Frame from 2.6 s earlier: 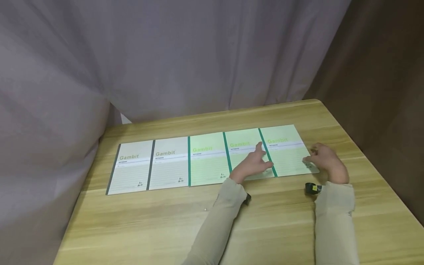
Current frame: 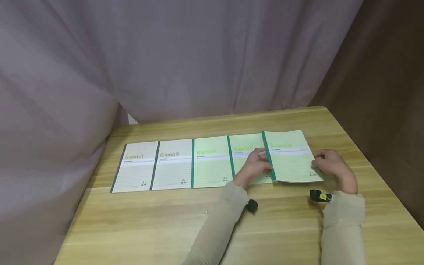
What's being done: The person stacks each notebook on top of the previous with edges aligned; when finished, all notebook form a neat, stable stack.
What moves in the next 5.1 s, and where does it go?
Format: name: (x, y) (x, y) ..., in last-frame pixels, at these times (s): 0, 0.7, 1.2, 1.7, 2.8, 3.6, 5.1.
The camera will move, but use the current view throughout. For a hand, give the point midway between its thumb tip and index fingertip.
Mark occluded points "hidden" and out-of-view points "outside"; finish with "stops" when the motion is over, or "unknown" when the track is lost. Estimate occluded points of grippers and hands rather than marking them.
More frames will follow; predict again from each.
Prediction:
green Gambit notebook: (291, 155) (283, 151) (279, 148) (274, 147) (255, 145) (237, 147) (214, 156)
left hand: (276, 158) (268, 153) (262, 150) (258, 149) (239, 147) (222, 151) (202, 157)
right hand: (318, 160) (311, 156) (307, 151) (302, 151) (283, 149) (264, 150) (240, 157)

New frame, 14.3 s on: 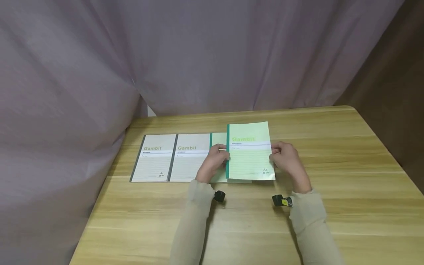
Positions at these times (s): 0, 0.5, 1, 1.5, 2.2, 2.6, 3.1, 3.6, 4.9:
green Gambit notebook: (250, 150) (240, 151) (232, 153) (231, 155) stops
left hand: (234, 152) (225, 152) (219, 153) (218, 153) (218, 157) (218, 157) (219, 158) (218, 154) unknown
right hand: (278, 152) (268, 152) (260, 154) (257, 157) stops

